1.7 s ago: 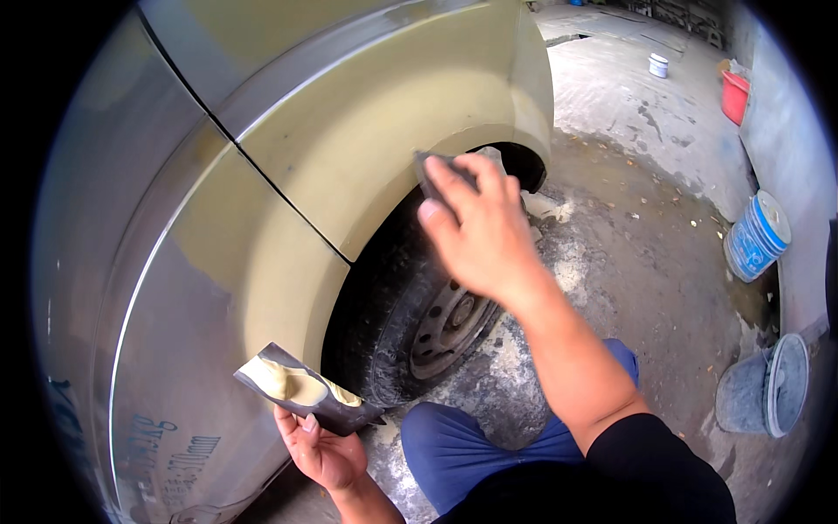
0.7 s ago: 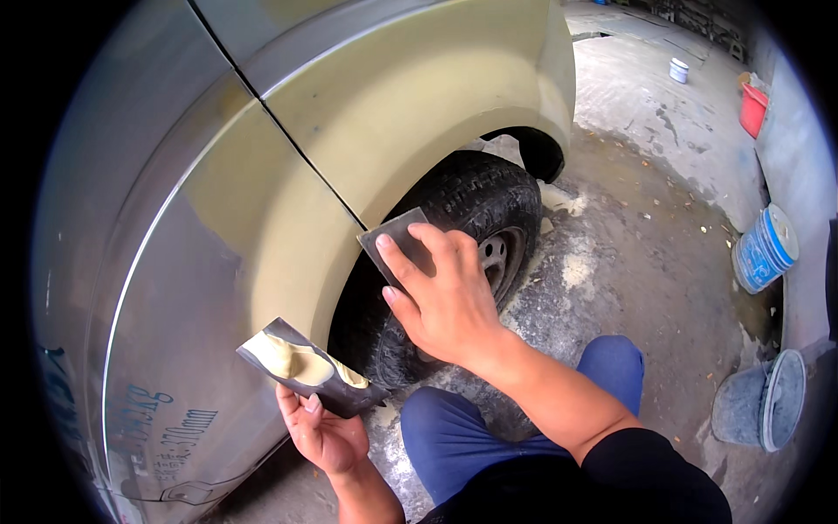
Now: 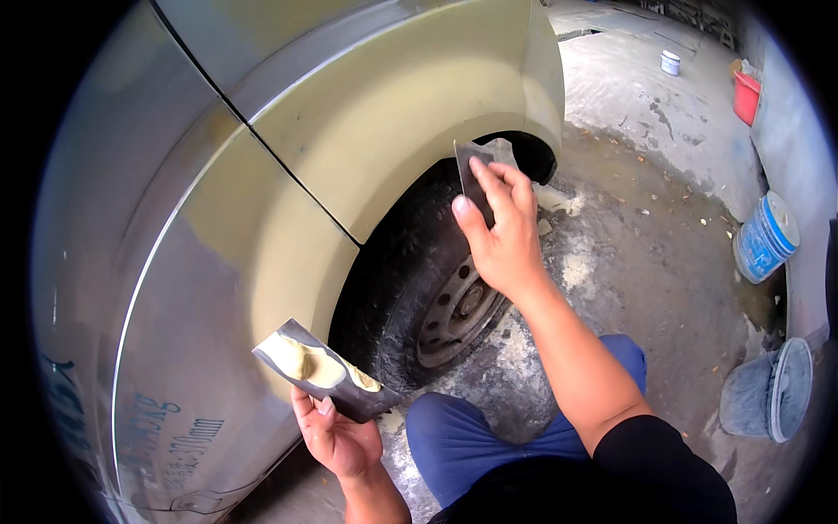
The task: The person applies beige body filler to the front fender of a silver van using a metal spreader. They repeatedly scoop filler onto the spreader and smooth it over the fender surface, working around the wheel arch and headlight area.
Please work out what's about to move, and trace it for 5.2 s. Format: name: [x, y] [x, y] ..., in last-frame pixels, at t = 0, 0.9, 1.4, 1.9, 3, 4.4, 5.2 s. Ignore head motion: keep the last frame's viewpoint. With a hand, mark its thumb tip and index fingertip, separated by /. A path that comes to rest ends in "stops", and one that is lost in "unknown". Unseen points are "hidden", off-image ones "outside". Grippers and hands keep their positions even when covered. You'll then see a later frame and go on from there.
small metal spreader: [477, 177] [482, 211] [495, 129] [512, 143] [539, 131] [501, 135] [524, 165]
metal palette with beige filler: [323, 371] [323, 352] [326, 362] [331, 354] [340, 353] [341, 341] [355, 323]
left hand: [326, 405]/[300, 360] [323, 391]/[299, 345] [324, 390]/[301, 349] [329, 385]/[308, 343] [337, 385]/[314, 342] [335, 376]/[312, 330] [352, 360]/[325, 309]
right hand: [460, 207]/[474, 168] [485, 253]/[488, 214] [498, 143]/[501, 123] [508, 161]/[514, 136] [530, 135]/[532, 126] [499, 148]/[506, 135] [519, 183]/[524, 167]

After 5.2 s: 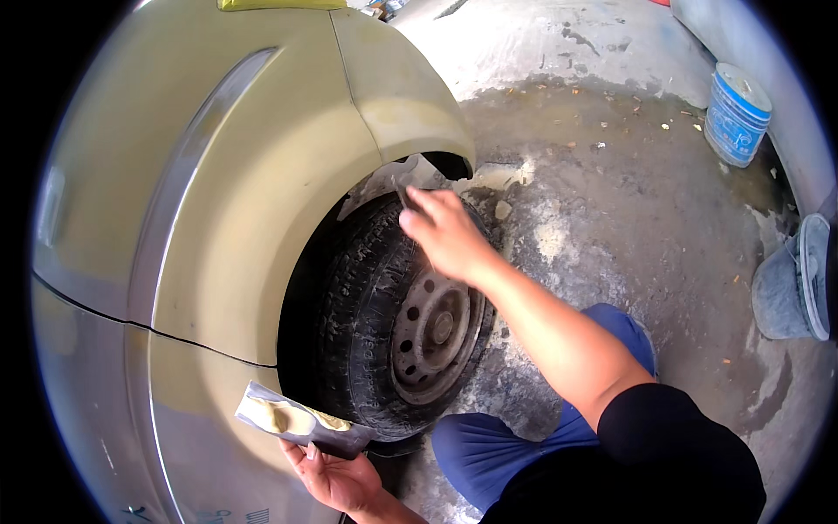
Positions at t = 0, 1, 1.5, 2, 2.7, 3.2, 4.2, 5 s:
small metal spreader: [405, 195] [412, 185] [398, 290] [432, 196] [383, 182] [374, 189] [386, 167] [402, 172]
metal palette with beige filler: [304, 421] [330, 373] [318, 337] [288, 241] [379, 417] [389, 439] [366, 417] [242, 315]
left hand: [309, 452]/[279, 417] [335, 407]/[302, 372] [314, 369]/[290, 335] [279, 276]/[254, 254] [374, 453]/[350, 415] [381, 473]/[366, 438] [351, 452]/[338, 409] [220, 337]/[217, 303]
right hand: [402, 222]/[411, 194] [408, 213]/[416, 193] [417, 312]/[381, 294] [452, 249]/[430, 191] [394, 221]/[375, 179] [381, 228]/[357, 188] [384, 185]/[386, 169] [395, 192]/[404, 173]

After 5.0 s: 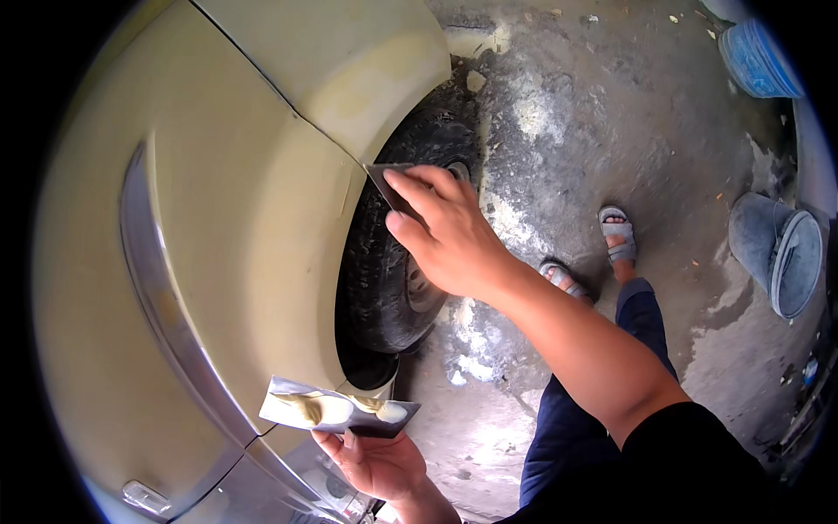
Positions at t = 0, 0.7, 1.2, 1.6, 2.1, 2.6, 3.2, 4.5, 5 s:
small metal spreader: [394, 189] [382, 190] [377, 379] [391, 186] [372, 328] [390, 180] [400, 420] hidden hidden
right hand: [398, 226]/[395, 183] [380, 222]/[381, 181] [416, 404]/[381, 379] [386, 220]/[391, 180] [392, 366]/[368, 331] [384, 215]/[393, 175] [435, 435]/[399, 410] unknown

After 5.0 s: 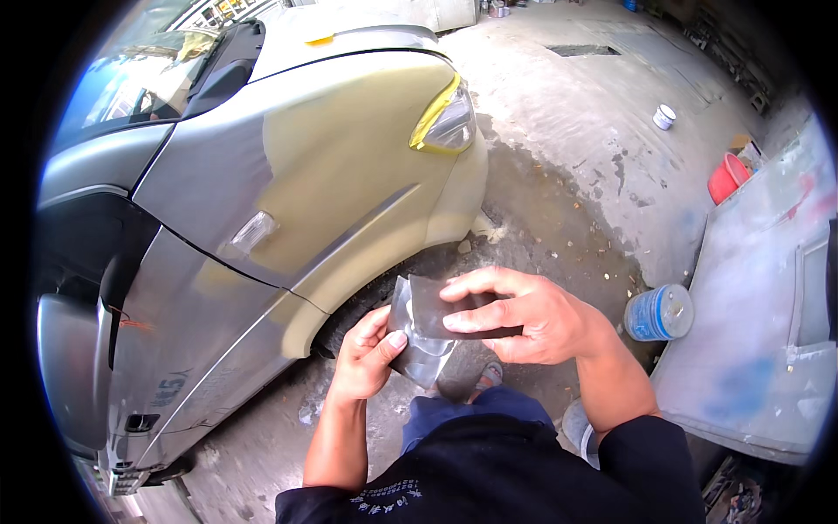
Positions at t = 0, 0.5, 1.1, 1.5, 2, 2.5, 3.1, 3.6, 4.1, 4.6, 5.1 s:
small metal spreader: [452, 308] [457, 279] [435, 261] [401, 240] [399, 246] [410, 243] [406, 249] [400, 259] [392, 247] [419, 224] [415, 224]
metal palette with beige filler: [422, 334] [404, 312] [371, 353] [375, 368] stops
left hand: [402, 339]/[409, 306] [397, 328]/[390, 300] [368, 363]/[362, 348] [372, 376]/[365, 363] unknown
right hand: [495, 339]/[456, 326] [467, 319]/[459, 289] [433, 280]/[434, 259] [400, 263]/[394, 242] [397, 271]/[392, 249] [408, 266]/[405, 244] [406, 268]/[403, 245] [398, 279]/[396, 258] [389, 270]/[387, 248] [413, 247]/[416, 224] [411, 248]/[412, 224]

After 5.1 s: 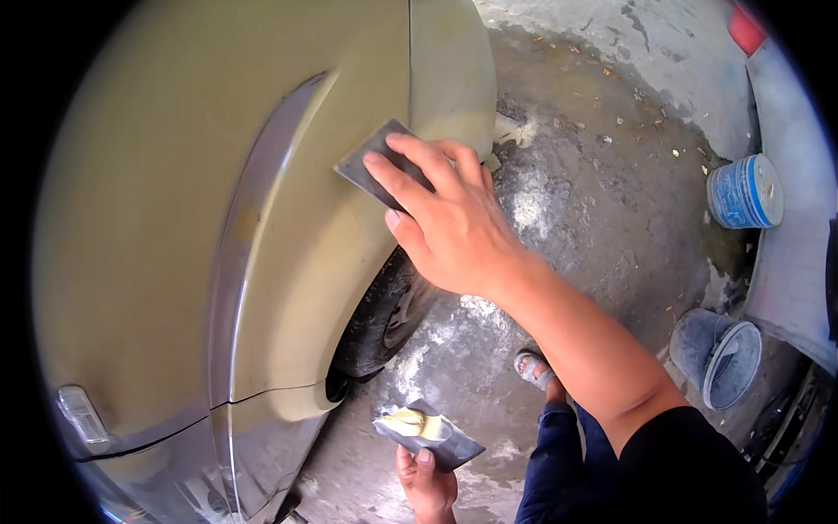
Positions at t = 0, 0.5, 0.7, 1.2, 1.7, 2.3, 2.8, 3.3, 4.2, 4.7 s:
small metal spreader: [384, 166] [388, 221] [365, 177] [374, 157] [394, 224] [408, 223] [439, 208] [409, 205] [359, 244] [383, 157]
metal palette with beige filler: [428, 434] [428, 433] [430, 433] [430, 434] [429, 434] [419, 423] [360, 397] [359, 389] [359, 409] [368, 416]
left hand: [429, 454]/[409, 428] [428, 451]/[409, 426] [429, 452]/[410, 426] [429, 452]/[410, 427] [429, 454]/[408, 427] [420, 444]/[395, 418] [360, 422]/[328, 388] [359, 413]/[330, 382] [361, 433]/[331, 406] [367, 439]/[340, 412]
right hand: [398, 220]/[375, 170] [402, 255]/[378, 211] [377, 232]/[354, 183] [389, 222]/[366, 169] [410, 261]/[389, 214] [425, 264]/[399, 225] [454, 257]/[440, 206] [430, 242]/[412, 202] [382, 288]/[339, 249] [390, 214]/[366, 166]

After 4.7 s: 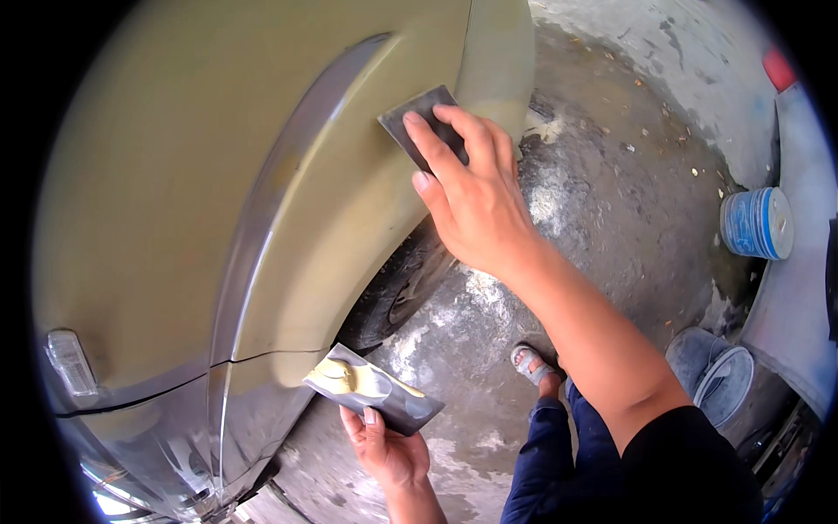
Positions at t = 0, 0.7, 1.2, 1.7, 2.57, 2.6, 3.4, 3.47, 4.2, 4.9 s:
small metal spreader: [426, 130] [478, 279] [482, 225] [423, 104] [414, 96] [416, 95] [438, 83] [429, 79] [399, 142] [414, 164]
metal palette with beige filler: [372, 389] [363, 340] [335, 345] [375, 362] [382, 361] [382, 360] [384, 367] [384, 368] [387, 365] [378, 368]
left hand: [369, 413]/[343, 384] [363, 371]/[333, 340] [348, 383]/[310, 354] [378, 391]/[342, 362] [386, 391]/[349, 361] [386, 391]/[349, 360] [388, 396]/[349, 363] [389, 396]/[350, 364] [390, 394]/[355, 362] [382, 396]/[346, 365]
right hand: [424, 187]/[408, 136] [491, 328]/[471, 287] [496, 277]/[484, 237] [434, 157]/[407, 115] [436, 155]/[402, 111] [436, 153]/[402, 110] [447, 147]/[427, 92] [438, 144]/[421, 89] [402, 199]/[384, 137] [418, 216]/[402, 163]

